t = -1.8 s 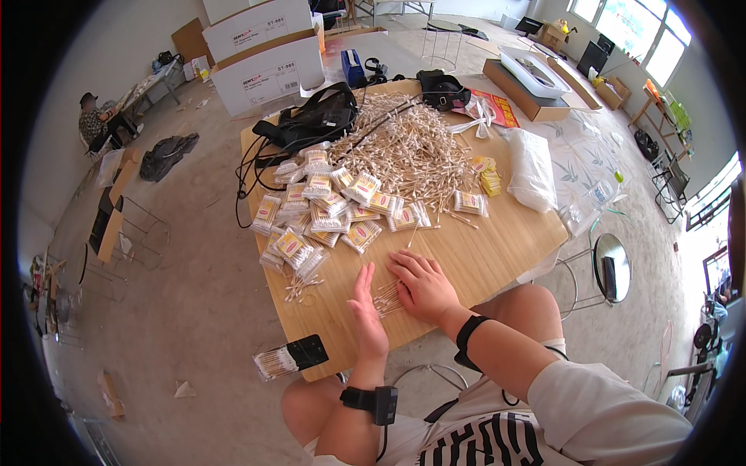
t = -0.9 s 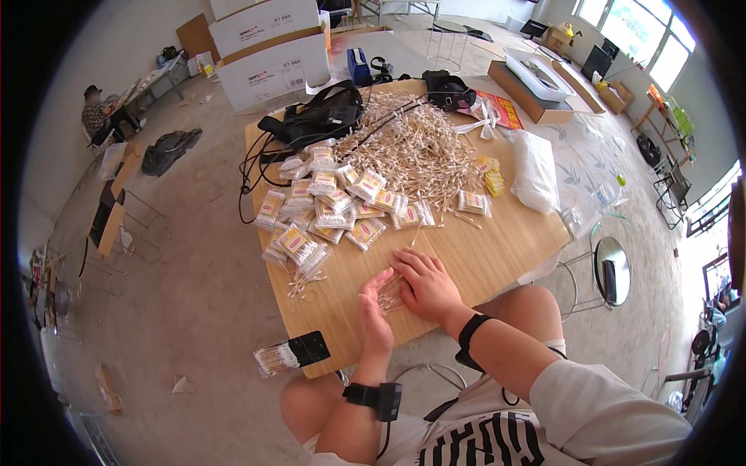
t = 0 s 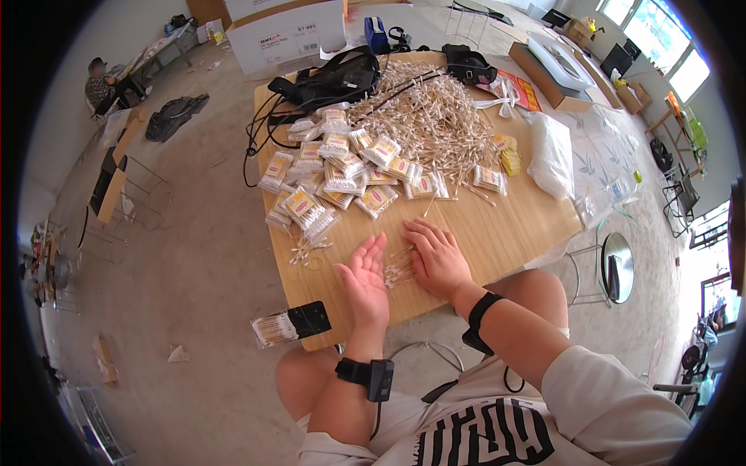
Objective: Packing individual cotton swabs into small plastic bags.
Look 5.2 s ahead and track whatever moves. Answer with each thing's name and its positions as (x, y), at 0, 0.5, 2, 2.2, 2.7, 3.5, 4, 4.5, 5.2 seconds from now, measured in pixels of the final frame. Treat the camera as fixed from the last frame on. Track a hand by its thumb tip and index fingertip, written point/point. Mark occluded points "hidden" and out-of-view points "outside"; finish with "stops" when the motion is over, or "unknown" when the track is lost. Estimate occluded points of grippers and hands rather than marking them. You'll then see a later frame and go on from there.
single cotton swab: hidden hidden hidden hidden hidden (411, 258) (413, 250) (443, 263) (427, 272)
right hand: (417, 254)/(410, 235) (421, 255)/(419, 251) (425, 257)/(426, 245) (420, 264)/(422, 253) (423, 274)/(423, 269) (432, 275)/(440, 272) (426, 253)/(428, 248) (442, 265)/(444, 261) (429, 280)/(424, 275)

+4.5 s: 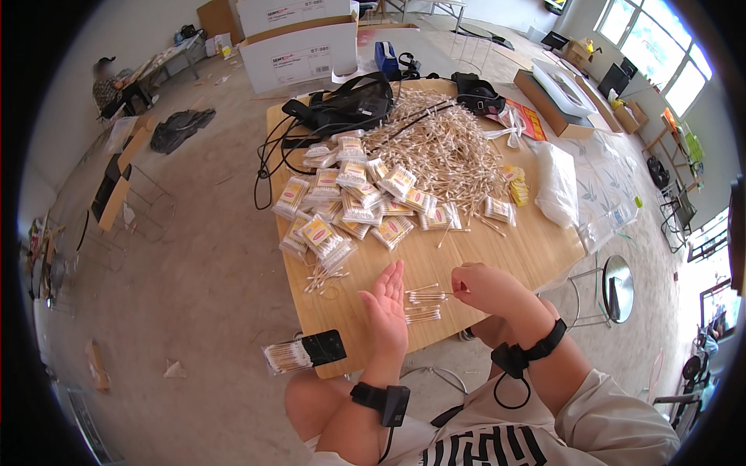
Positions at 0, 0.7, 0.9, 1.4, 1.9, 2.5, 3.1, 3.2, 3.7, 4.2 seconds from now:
single cotton swab: (456, 292) (439, 301) (438, 297) (435, 289) (420, 276) (419, 276) hidden hidden hidden hidden
right hand: (455, 294)/(456, 290) (442, 309)/(437, 304) (442, 301)/(436, 297) (437, 302)/(431, 293) (423, 289)/(426, 280) (430, 301)/(430, 283) (432, 304)/(426, 281) (449, 285)/(437, 270) (457, 280)/(436, 268) (407, 331)/(413, 283)

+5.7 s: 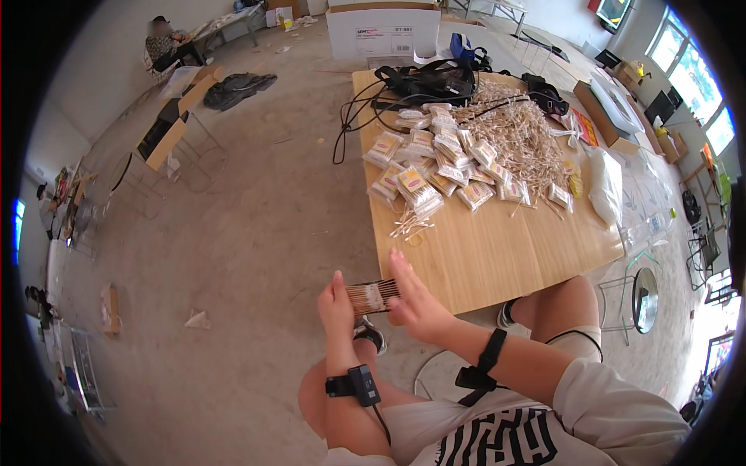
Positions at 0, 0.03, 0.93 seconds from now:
small bunch of cotton swabs: (380, 295) (383, 295) (356, 298)
right hand: (389, 301)/(394, 257) (396, 293)/(399, 253) (370, 279)/(363, 255)

